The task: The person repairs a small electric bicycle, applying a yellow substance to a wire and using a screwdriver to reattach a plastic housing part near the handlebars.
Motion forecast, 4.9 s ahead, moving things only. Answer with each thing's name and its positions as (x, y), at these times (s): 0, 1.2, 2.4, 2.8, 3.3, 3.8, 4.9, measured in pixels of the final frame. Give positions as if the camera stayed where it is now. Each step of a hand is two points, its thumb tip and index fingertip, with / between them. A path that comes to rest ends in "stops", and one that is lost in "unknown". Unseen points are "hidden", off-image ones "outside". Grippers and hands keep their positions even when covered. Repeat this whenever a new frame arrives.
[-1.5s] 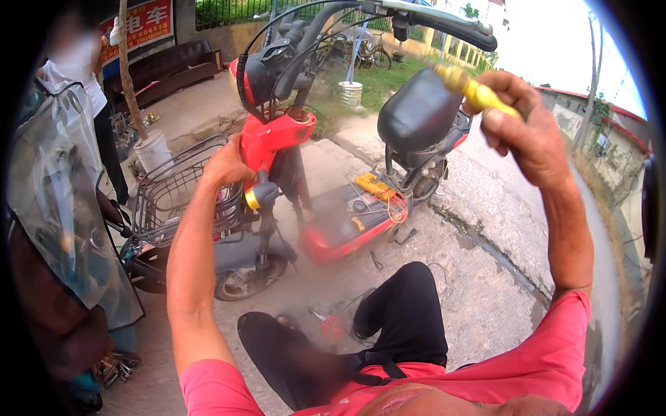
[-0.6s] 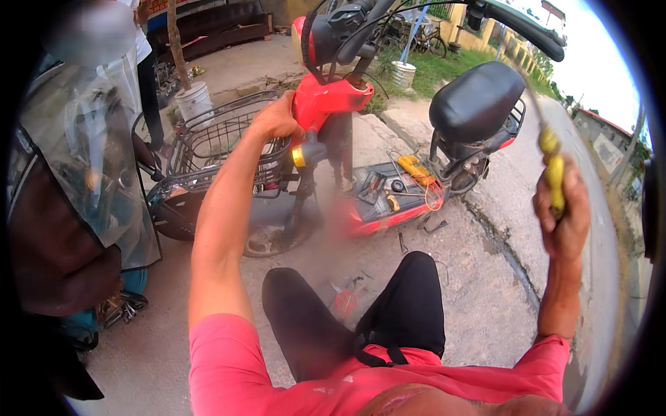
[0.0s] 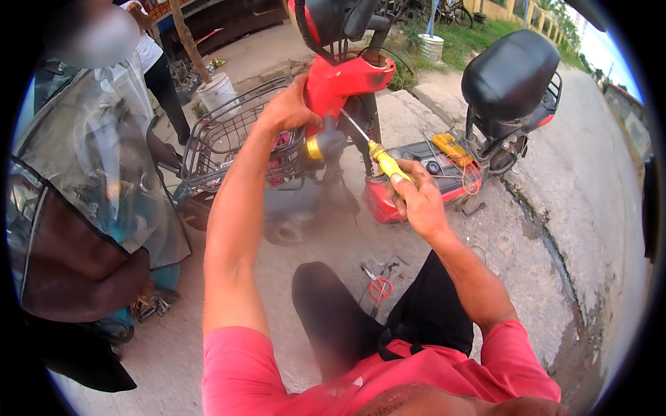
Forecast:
yellow-handled screwdriver: (379, 154) (366, 154) (365, 145) (361, 154) (358, 157) (357, 154) (364, 146)
right hand: (394, 177)/(390, 169) (374, 176)/(375, 166) (380, 155)/(365, 166) (369, 155)/(361, 168) (367, 155)/(352, 168) (364, 153)/(354, 165) (372, 156)/(374, 149)

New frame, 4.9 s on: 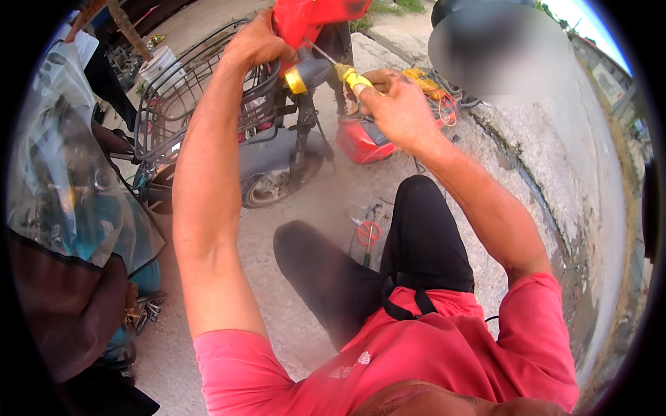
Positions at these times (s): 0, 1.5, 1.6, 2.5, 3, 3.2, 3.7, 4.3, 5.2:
yellow-handled screwdriver: (348, 75) (341, 79) (344, 79) (342, 80) (343, 84) (339, 87) (339, 89) (341, 85) (338, 83)
right hand: (360, 85)/(359, 79) (357, 85)/(344, 84) (360, 82)/(341, 83) (351, 83)/(341, 88) (349, 84)/(341, 92) (343, 93)/(341, 95) (348, 87)/(338, 95) (344, 87)/(338, 98) (343, 84)/(337, 92)

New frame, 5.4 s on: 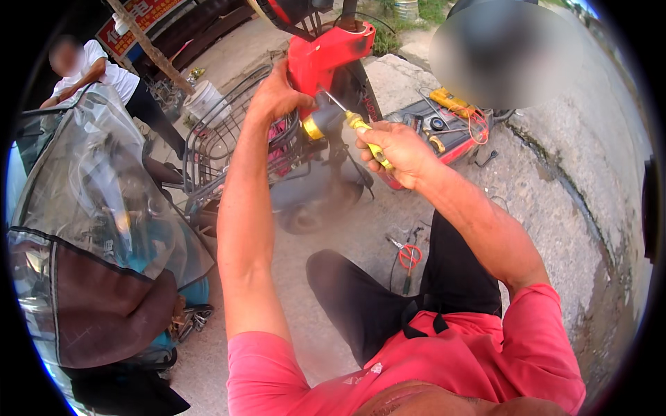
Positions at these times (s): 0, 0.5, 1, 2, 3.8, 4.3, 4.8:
right hand: (358, 129)/(356, 135) (363, 119)/(350, 134) (369, 135)/(372, 109) (374, 125)/(366, 120) (378, 116)/(368, 124) (368, 131)/(365, 119) (381, 117)/(370, 125)

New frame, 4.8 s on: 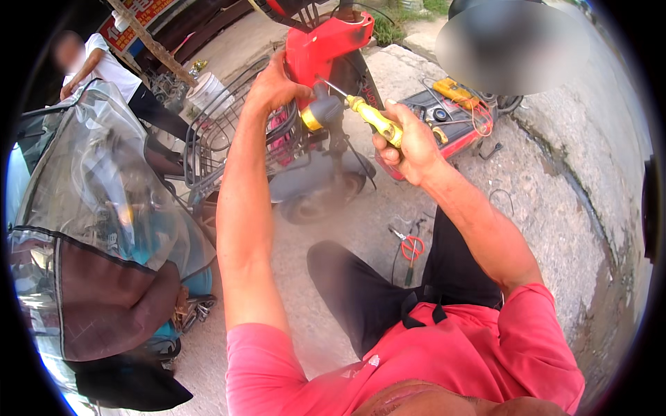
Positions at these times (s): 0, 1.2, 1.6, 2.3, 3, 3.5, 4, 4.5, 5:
right hand: (381, 107)/(370, 115) (369, 122)/(367, 110) (381, 104)/(385, 99) (363, 131)/(375, 107) (367, 129)/(376, 108) (377, 100)/(370, 115) (390, 92)/(372, 109) (381, 97)/(385, 117) (389, 101)/(363, 122)

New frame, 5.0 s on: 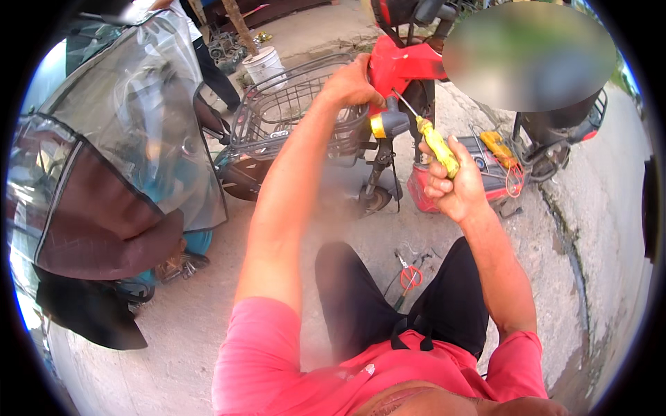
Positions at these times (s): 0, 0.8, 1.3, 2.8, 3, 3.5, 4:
right hand: (452, 137)/(424, 147) (446, 135)/(433, 142) (462, 131)/(444, 136) (424, 149)/(428, 147) (423, 148)/(423, 146) (429, 143)/(425, 138) (450, 137)/(428, 138)

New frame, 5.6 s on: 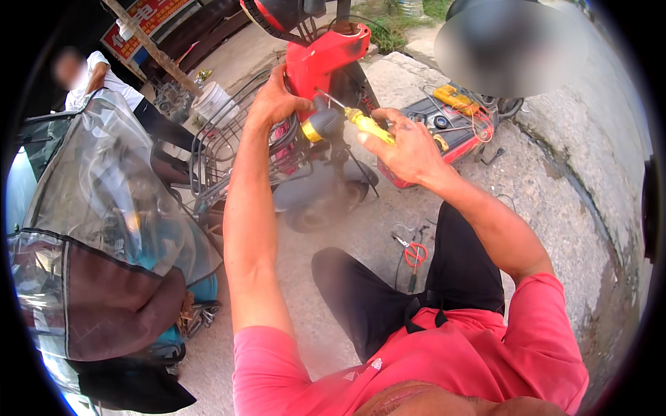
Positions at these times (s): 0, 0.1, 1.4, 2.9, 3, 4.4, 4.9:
right hand: (370, 126)/(375, 123) (366, 137)/(379, 113) (358, 134)/(376, 106) (362, 141)/(373, 113) (363, 137)/(368, 120) (380, 106)/(359, 122) (363, 151)/(374, 111)

